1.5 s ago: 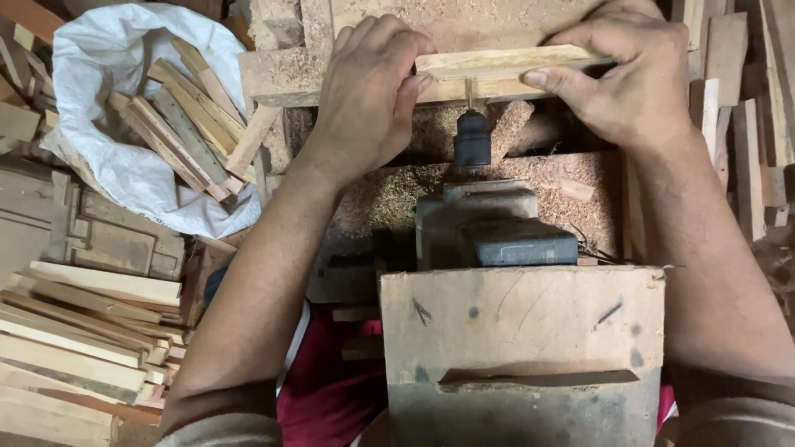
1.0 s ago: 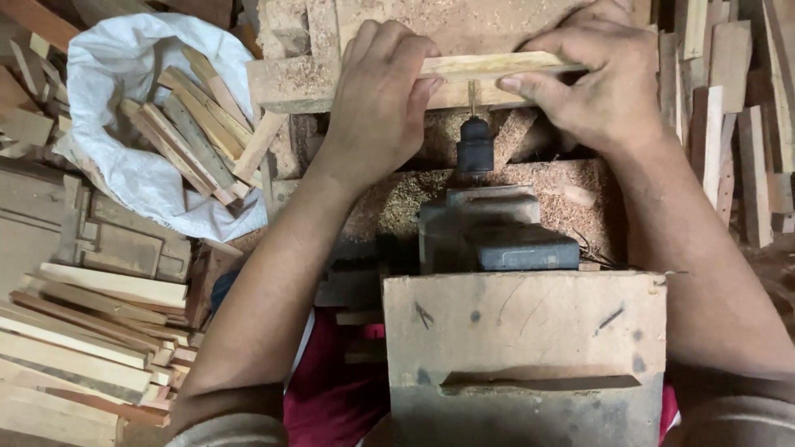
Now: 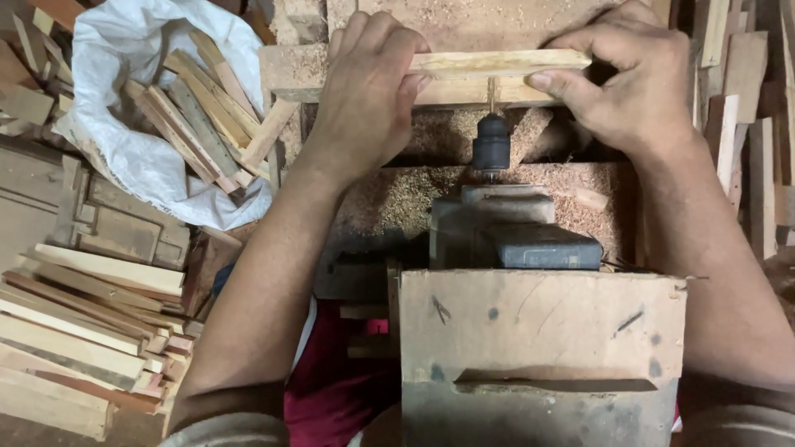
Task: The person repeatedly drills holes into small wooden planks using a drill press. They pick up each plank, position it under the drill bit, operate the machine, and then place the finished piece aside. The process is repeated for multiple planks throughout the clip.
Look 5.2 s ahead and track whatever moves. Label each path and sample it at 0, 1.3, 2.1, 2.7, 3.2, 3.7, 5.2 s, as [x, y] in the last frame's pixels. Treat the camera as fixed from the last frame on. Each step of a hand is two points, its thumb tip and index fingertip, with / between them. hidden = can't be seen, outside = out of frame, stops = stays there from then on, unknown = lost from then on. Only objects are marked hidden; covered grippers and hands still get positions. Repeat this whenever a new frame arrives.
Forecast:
yellowish wooden plank: [487, 62] [450, 50] [429, 63] [411, 42] [151, 123] [150, 112] [183, 148]
left hand: [420, 71]/[419, 59] [428, 65]/[433, 53] [460, 73]/[449, 53] [419, 51]/[421, 35] [139, 116]/[131, 108] [182, 126]/[172, 111] [422, 44]/outside
right hand: [530, 69]/[550, 46] [530, 58]/[542, 33] [508, 70]/[521, 53] [516, 53]/[526, 19] [514, 67]/[525, 31] [517, 55]/[518, 43] [635, 65]/[661, 37]

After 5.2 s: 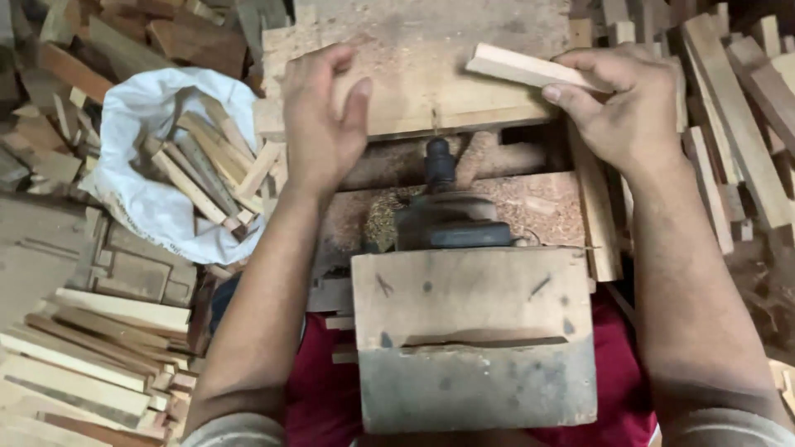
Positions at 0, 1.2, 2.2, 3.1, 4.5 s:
pale pink wooden plank: [540, 71] [492, 95] [464, 97] [455, 98] [414, 92]
left hand: [368, 83]/[355, 53] [411, 112]/[419, 97] [409, 114]/[411, 96] [385, 113]/[389, 100] [409, 102]/[406, 76]
right hand: [543, 87]/[556, 65] [484, 104]/[497, 83] [462, 104]/[476, 82] [476, 106]/[490, 86] [463, 100]/[466, 77]

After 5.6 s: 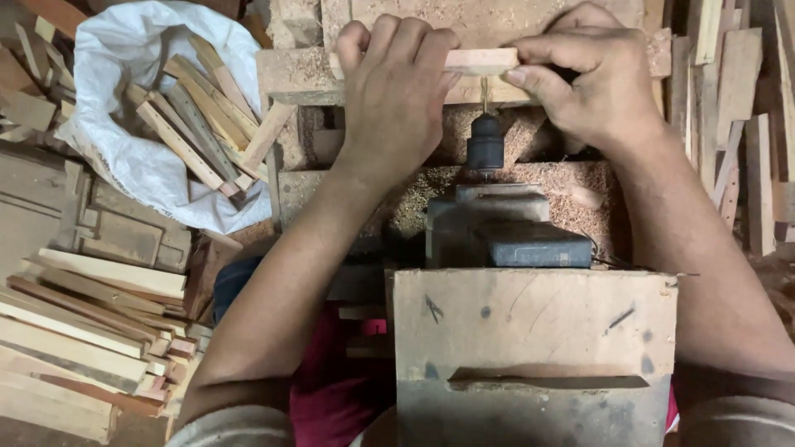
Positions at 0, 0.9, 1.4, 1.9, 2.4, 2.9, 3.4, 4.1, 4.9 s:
pale pink wooden plank: [429, 61] [428, 53] [149, 87] [154, 150] [166, 154] stops
grayish wooden plank: hidden hidden hidden hidden hidden hidden hidden [754, 49] [551, 60]
white woven sack: [168, 117] [168, 117] [168, 117] [168, 117] [174, 143] [168, 135] [167, 125] stops
left hand: [456, 68]/[451, 47] [457, 66]/[439, 28] [146, 99]/[103, 67] [173, 177]/[176, 172] [158, 205]/[151, 200] [148, 178]/[78, 205] [315, 56]/[312, 18] [377, 36]/[383, 3] [459, 72]/[460, 53]
right hand: [505, 68]/[511, 50] [509, 53]/[512, 33] [488, 75]/[493, 44] [504, 69]/[509, 45] [511, 65]/[508, 44] [513, 53]/[513, 40] [778, 50]/[794, 28] [756, 85]/[772, 74] [556, 68]/[583, 41]

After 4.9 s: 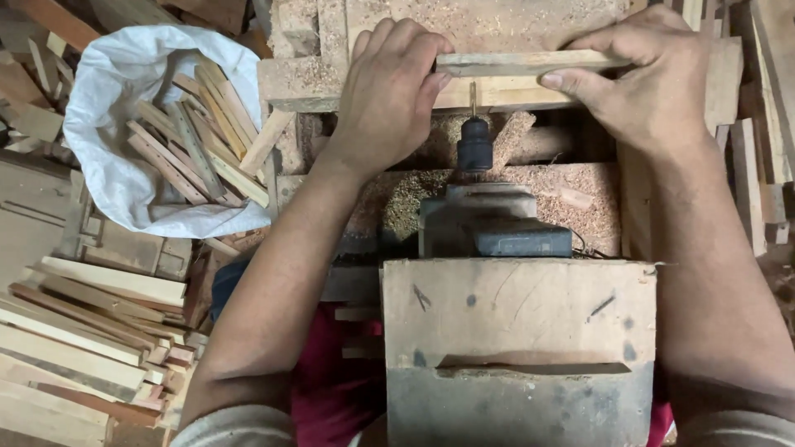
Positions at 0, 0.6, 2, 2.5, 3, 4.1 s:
grayish wooden plank: [534, 62] [539, 64] [532, 79] [516, 52] [515, 54] [481, 61]
left hand: [447, 75]/[447, 57] [453, 70]/[449, 61] [433, 91]/[447, 75] [419, 67]/[425, 33] [415, 68]/[419, 26] [416, 81]/[401, 49]
right hand: [540, 71]/[565, 45] [544, 78]/[566, 51] [540, 89]/[567, 65] [548, 65]/[568, 18] [544, 68]/[564, 12] [530, 68]/[546, 50]

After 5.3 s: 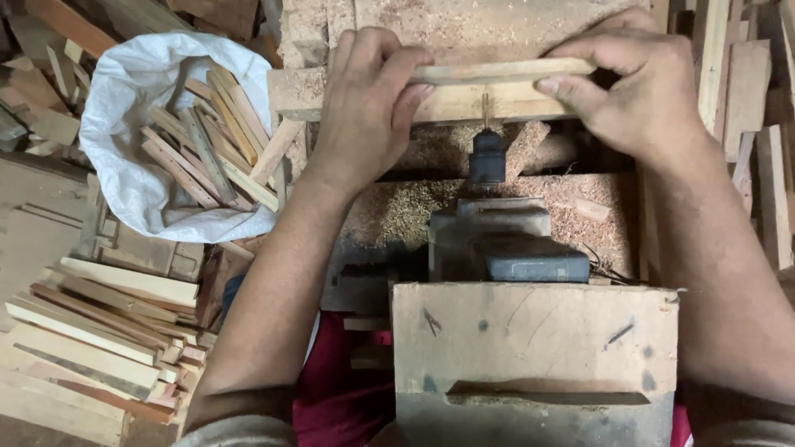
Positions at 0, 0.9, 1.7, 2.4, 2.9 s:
grayish wooden plank: [487, 72] [514, 86] [542, 77] [469, 73] [461, 82]
left hand: [430, 82]/[427, 59] [415, 100]/[424, 80] [437, 94]/[447, 77] [456, 76]/[441, 70] [441, 84]/[434, 77]
right hand: [536, 76]/[548, 55] [560, 99]/[572, 70] [586, 86]/[603, 58] [532, 85]/[539, 52] [522, 91]/[533, 68]

